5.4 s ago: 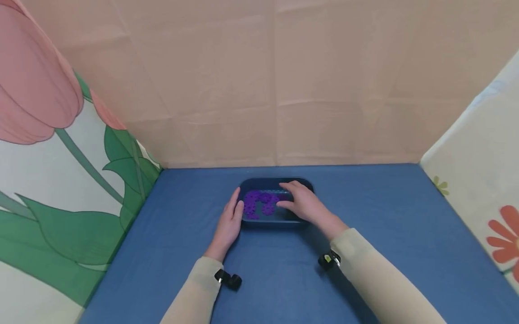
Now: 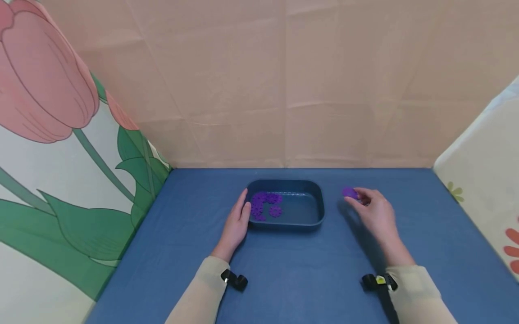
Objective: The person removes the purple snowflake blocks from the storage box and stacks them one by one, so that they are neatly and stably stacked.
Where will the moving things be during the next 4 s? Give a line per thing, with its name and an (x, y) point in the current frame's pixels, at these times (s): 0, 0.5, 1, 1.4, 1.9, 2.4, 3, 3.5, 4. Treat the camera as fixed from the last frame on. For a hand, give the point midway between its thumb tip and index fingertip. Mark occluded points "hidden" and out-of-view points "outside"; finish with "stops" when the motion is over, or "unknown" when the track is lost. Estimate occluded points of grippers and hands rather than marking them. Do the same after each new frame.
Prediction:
purple snowflake block: (349, 193) (349, 201) stops
right hand: (361, 194) (361, 201) (358, 203) (358, 203) (359, 204) (360, 200) (330, 188) (296, 194) (278, 200)

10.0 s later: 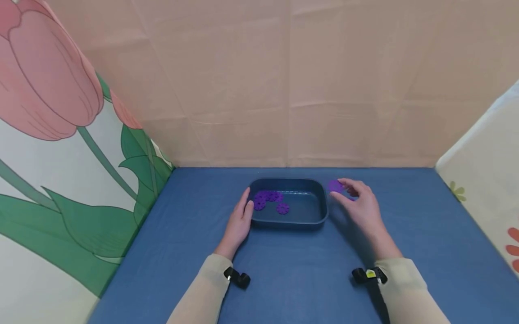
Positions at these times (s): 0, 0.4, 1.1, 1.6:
purple snowflake block: (336, 186) (346, 189) (350, 194) (350, 198)
right hand: (345, 187) (355, 189) (361, 195) (361, 198)

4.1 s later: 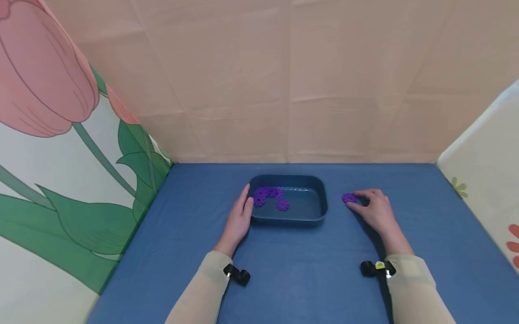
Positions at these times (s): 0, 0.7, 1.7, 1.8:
right hand: (362, 198) (346, 182) (293, 194) (293, 194)

